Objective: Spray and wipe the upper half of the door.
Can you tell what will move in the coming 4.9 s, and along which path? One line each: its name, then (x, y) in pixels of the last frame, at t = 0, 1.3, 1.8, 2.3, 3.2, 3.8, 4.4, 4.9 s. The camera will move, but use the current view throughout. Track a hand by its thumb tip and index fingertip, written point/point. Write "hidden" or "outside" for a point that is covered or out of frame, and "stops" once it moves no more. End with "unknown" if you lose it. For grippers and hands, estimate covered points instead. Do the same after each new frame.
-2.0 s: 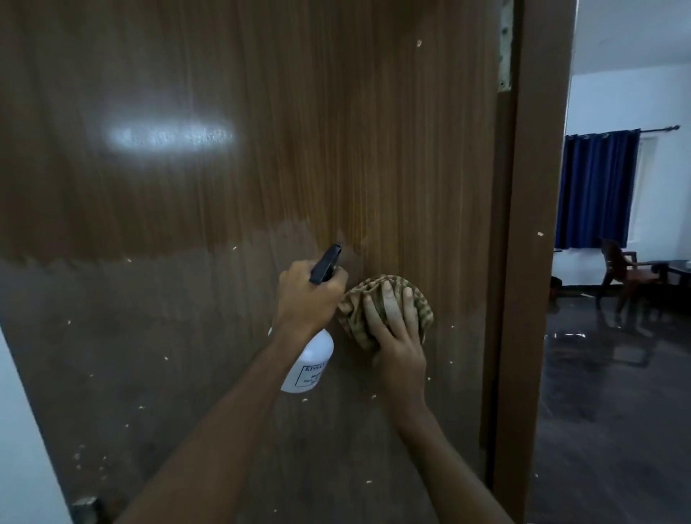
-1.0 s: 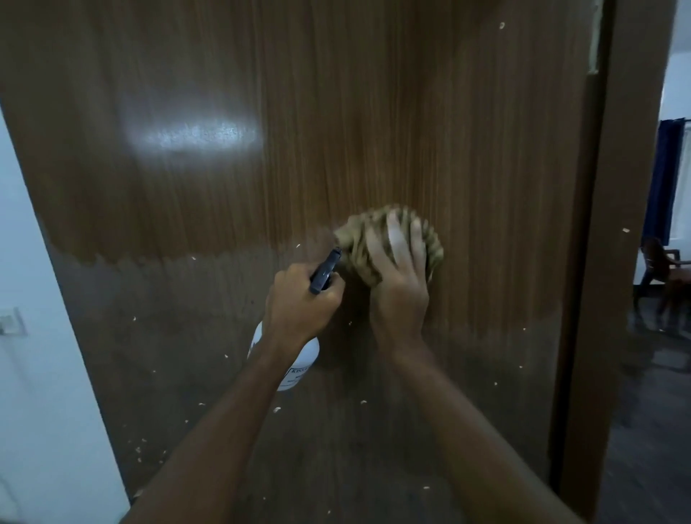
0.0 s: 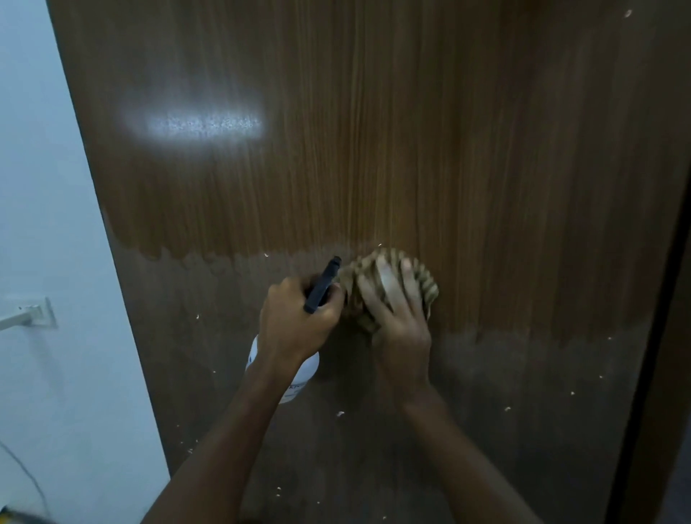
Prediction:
white spray bottle with black nozzle: (295, 341) (155, 359) (126, 380) (86, 372) (41, 359) (31, 339) (79, 450) (68, 454)
tan checked cloth: (389, 287) (268, 316) (237, 276) (196, 299) (125, 257) (101, 211) (151, 300) (161, 369)
left hand: (332, 288)/(314, 315) (211, 312)/(186, 334) (186, 330)/(160, 354) (139, 315)/(122, 344) (79, 299)/(76, 325) (65, 279)/(73, 299) (141, 410)/(136, 417) (110, 398)/(101, 426)
right hand: (378, 300)/(366, 275) (254, 328)/(245, 303) (255, 301)/(230, 258) (210, 320)/(181, 283) (133, 267)/(110, 241) (109, 224)/(86, 196) (164, 304)/(144, 288) (160, 380)/(141, 354)

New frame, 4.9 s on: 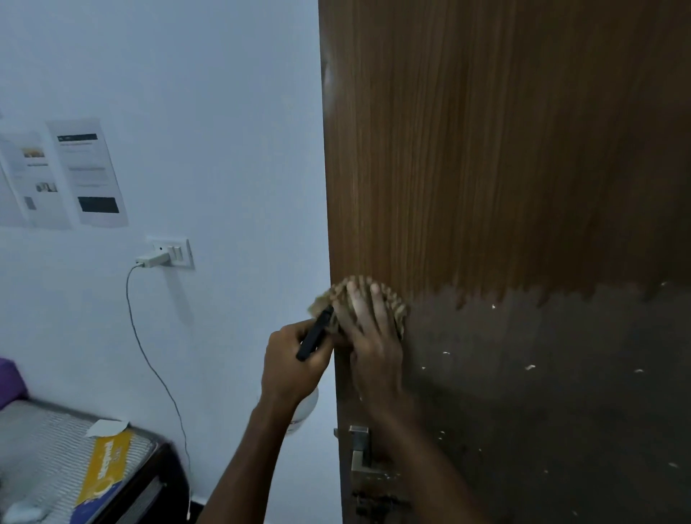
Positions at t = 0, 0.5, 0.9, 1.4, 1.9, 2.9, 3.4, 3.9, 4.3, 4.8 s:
white spray bottle with black nozzle: (297, 378) (311, 369) (342, 364) (377, 365) (412, 360) (496, 367) (533, 364) (573, 373) (605, 368) (663, 373)
tan checked cloth: (361, 308) (385, 310) (420, 337) (457, 315) (501, 300) (584, 291) (627, 286) (667, 286) outside outside
left hand: (325, 331)/(318, 356) (342, 325)/(334, 351) (371, 320)/(368, 342) (413, 323)/(406, 346) (448, 318)/(435, 342) (528, 322)/(519, 346) (571, 315)/(554, 339) (615, 323)/(594, 347) (651, 317)/(630, 342) outside/(686, 344)
right hand: (357, 319)/(344, 292) (388, 315)/(375, 291) (416, 339)/(414, 323) (467, 320)/(454, 306) (525, 307)/(500, 293) (609, 298)/(574, 284) (641, 290)/(613, 282) outside/(660, 281) outside outside

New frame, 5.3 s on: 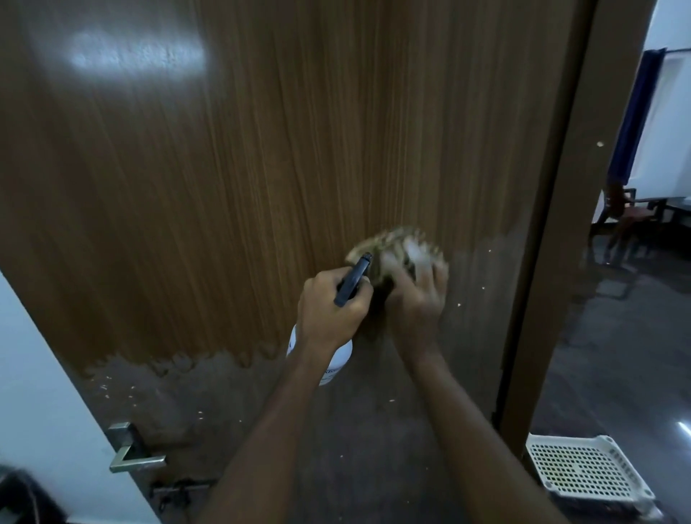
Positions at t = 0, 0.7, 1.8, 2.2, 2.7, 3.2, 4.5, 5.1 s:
white spray bottle with black nozzle: (328, 327) (370, 321) (417, 303) (436, 296) (420, 317) (409, 356) (409, 403) (393, 396)
tan checked cloth: (395, 255) (451, 284) (499, 231) (514, 207) (482, 272) (478, 314) (484, 342) (438, 390)
left hand: (360, 279)/(349, 303) (404, 275)/(394, 299) (465, 258)/(451, 280) (483, 251)/(472, 272) (452, 268)/(440, 291) (441, 311)/(428, 333) (443, 366)/(431, 389) (420, 353)/(411, 380)
right hand: (407, 267)/(393, 255) (445, 285)/(443, 281) (498, 256)/(505, 224) (514, 231)/(521, 197) (475, 291)/(476, 269) (479, 340)/(479, 312) (484, 364)/(487, 339) (431, 421)/(429, 391)

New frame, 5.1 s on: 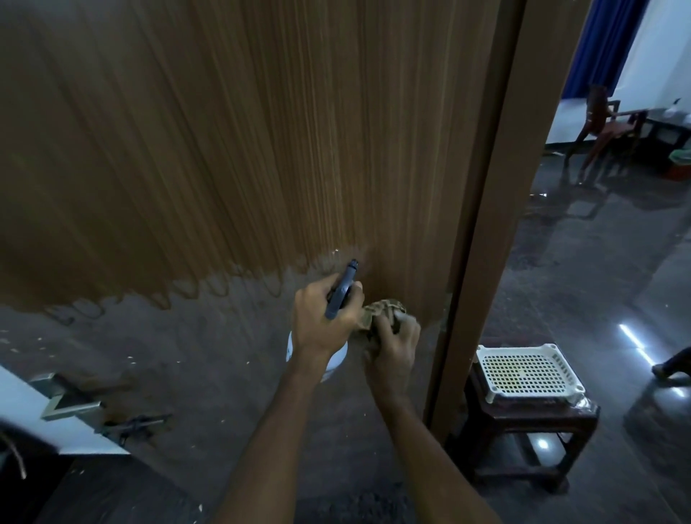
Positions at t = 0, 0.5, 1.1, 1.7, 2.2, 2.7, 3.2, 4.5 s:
white spray bottle with black nozzle: (323, 330) (286, 336) (257, 338) (194, 360) (160, 361) (108, 367) (58, 375) outside
tan checked cloth: (382, 318) (352, 295) (311, 258) (267, 317) (241, 325) (201, 327) (146, 308) (68, 333)
left hand: (353, 283)/(342, 311) (313, 287)/(301, 316) (280, 288)/(269, 317) (221, 307)/(209, 338) (189, 307)/(176, 337) (143, 314)/(130, 347) (100, 321)/(75, 353) (5, 351)/outside
right hand: (375, 348)/(374, 320) (350, 311)/(344, 297) (319, 272)/(311, 256) (264, 332)/(259, 315) (241, 340)/(233, 321) (200, 336)/(188, 323) (160, 319)/(147, 302) (71, 343)/(59, 326)

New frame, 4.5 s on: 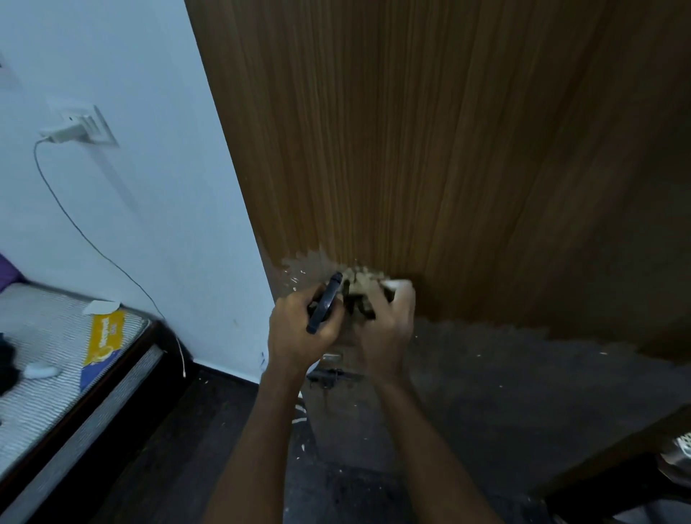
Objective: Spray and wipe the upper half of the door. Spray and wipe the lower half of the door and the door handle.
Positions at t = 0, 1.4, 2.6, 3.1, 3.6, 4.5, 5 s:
white spray bottle with black nozzle: (299, 339) (225, 333) (206, 332) (225, 365) (208, 356) (238, 390) (236, 381)
tan checked cloth: (366, 290) (301, 304) (273, 263) (322, 310) (314, 322) (348, 364) (298, 354)
left hand: (335, 297)/(320, 321) (262, 304)/(262, 312) (245, 307)/(237, 320) (273, 353)/(260, 361) (247, 334)/(244, 343) (285, 389)/(283, 391) (274, 367)/(274, 367)
right hand: (364, 300)/(363, 282) (304, 319)/(294, 299) (291, 278)/(276, 253) (317, 326)/(336, 301) (311, 343)/(322, 322) (340, 380)/(368, 356) (292, 376)/(303, 355)

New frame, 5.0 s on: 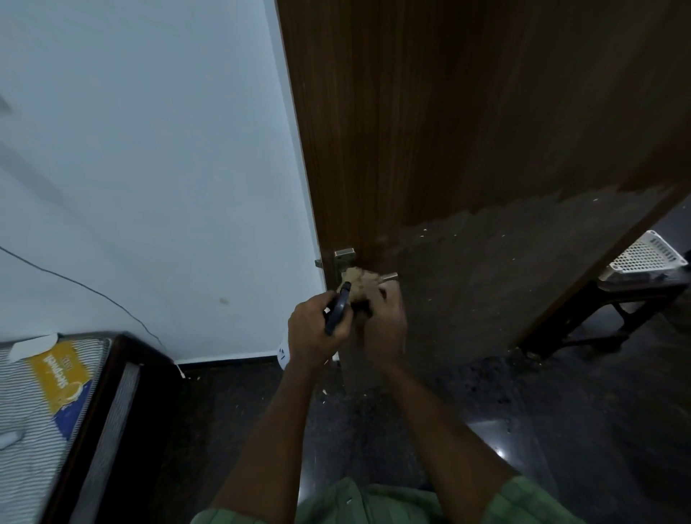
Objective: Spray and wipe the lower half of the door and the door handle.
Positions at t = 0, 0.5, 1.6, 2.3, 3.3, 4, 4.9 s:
white spray bottle with black nozzle: (313, 333) (320, 340) (327, 333) (325, 329) (301, 328) (277, 320) (298, 312)
tan checked cloth: (361, 286) (359, 284) (383, 277) (395, 277) (392, 274) (349, 280) (363, 297)
left hand: (348, 305)/(344, 306) (334, 294)/(337, 307) (349, 295)/(350, 308) (347, 294)/(348, 304) (323, 291)/(325, 303) (300, 282)/(299, 299) (327, 280)/(327, 290)
right hand: (365, 307)/(364, 286) (377, 293)/(372, 274) (390, 280)/(386, 267) (407, 284)/(397, 281) (392, 296)/(401, 274) (330, 295)/(324, 287) (367, 295)/(373, 283)

